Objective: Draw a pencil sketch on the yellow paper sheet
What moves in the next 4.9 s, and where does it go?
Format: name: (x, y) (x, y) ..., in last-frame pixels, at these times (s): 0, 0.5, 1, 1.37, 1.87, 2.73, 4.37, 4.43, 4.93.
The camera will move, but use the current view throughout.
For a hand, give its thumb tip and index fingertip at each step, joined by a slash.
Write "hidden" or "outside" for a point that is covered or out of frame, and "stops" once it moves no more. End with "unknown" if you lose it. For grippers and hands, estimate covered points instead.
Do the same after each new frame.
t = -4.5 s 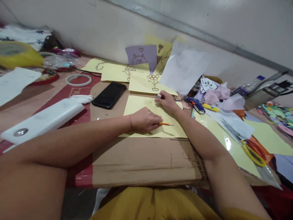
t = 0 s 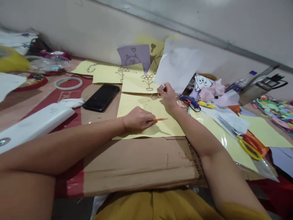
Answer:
orange pencil: (157, 120) (139, 89) (138, 88) (136, 87) (142, 93) (141, 90) (136, 93) stops
small white eraser: (162, 87) (159, 90) (160, 88) (148, 92) (153, 98) (151, 94) (151, 113) (150, 114) (163, 108)
blank yellow paper sheet: (149, 114) (149, 114) (149, 114) (149, 114) (149, 114) (149, 114) (143, 122) (141, 123) (139, 124)
left hand: (154, 120)/(152, 122) (144, 93)/(142, 104) unknown
right hand: (157, 89)/(160, 90) (155, 94)/(157, 94) (156, 89)/(156, 88) (149, 96)/(144, 91) (149, 102)/(155, 98) (184, 88)/(184, 99) (152, 116)/(151, 113) (152, 114)/(151, 112) (146, 136)/(144, 123)

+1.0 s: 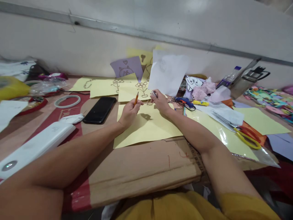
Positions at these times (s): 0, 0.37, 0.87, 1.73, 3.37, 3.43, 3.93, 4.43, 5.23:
orange pencil: (133, 97) (132, 97) (138, 101) (137, 99) (133, 102) (133, 103) (134, 102) (96, 65) (123, 86)
small white eraser: (155, 94) (144, 100) (148, 105) (147, 101) (149, 118) (148, 119) (159, 113) (173, 104) hidden
blank yellow paper sheet: (147, 123) (147, 123) (147, 123) (147, 123) (142, 129) (141, 130) (139, 131) (138, 96) (151, 105)
right hand: (151, 95)/(151, 95) (145, 103)/(140, 99) (146, 109)/(150, 104) (176, 91)/(178, 101) (150, 121)/(149, 119) (150, 120)/(149, 118) (147, 141)/(144, 129) (161, 102)/(162, 104) (176, 95)/(175, 94)

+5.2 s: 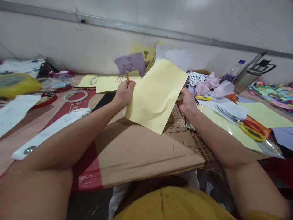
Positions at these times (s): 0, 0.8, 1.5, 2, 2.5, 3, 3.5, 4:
orange pencil: (128, 79) (146, 98) (153, 112) (153, 113) (153, 112) (151, 115) stops
small white eraser: hidden hidden (188, 82) (195, 77) (202, 72) hidden hidden hidden
blank yellow paper sheet: (155, 96) (147, 124) (150, 121) stops
white paper with faint sketch: (175, 56) (175, 56) (175, 56) (177, 66) (178, 74) (180, 108) stops
left hand: (135, 83)/(136, 87) (143, 99)/(145, 99) (153, 111)/(158, 111) (150, 112)/(157, 112) (150, 112)/(157, 111) (147, 113)/(154, 113) stops
right hand: (179, 88)/(178, 87) (165, 110)/(159, 110) (179, 82)/(179, 82) unknown

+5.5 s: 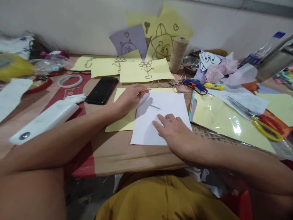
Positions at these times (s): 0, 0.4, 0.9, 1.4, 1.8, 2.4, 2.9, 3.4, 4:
orange pencil: (144, 91) (128, 85) (118, 79) (117, 75) (149, 90) (174, 85) (170, 87) (180, 83) (174, 83)
small white eraser: hidden hidden (164, 102) (195, 109) stops
white paper with faint sketch: (161, 117) (153, 115) (147, 113) (147, 113) (147, 113) (148, 112) (146, 100) (143, 86) (145, 63)
left hand: (145, 92)/(148, 93) (132, 85)/(135, 89) (126, 79)/(130, 82) (125, 70)/(133, 80) (160, 79)/(154, 92) (130, 94)/(125, 89) unknown
right hand: (163, 130)/(156, 125) (153, 128)/(147, 125) (159, 104)/(155, 102) (187, 105)/(186, 101) (152, 101)/(143, 72) (168, 77)/(163, 84) (163, 82)/(162, 87) (176, 77)/(170, 80) (170, 78)/(167, 82)

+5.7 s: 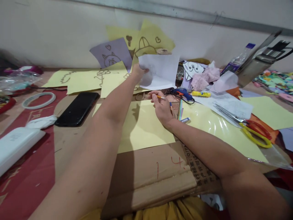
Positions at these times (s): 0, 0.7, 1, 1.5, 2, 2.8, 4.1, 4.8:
orange pencil: (160, 97) (159, 98) (162, 95) (170, 87) (160, 107) (169, 97) (163, 106) (161, 107)
right hand: (152, 94)/(150, 95) (153, 95)/(150, 95) (155, 91)/(153, 92) (165, 79)/(159, 87) (152, 107)/(150, 106) (158, 96)/(160, 96) (153, 105)/(156, 108) (154, 105)/(156, 110)

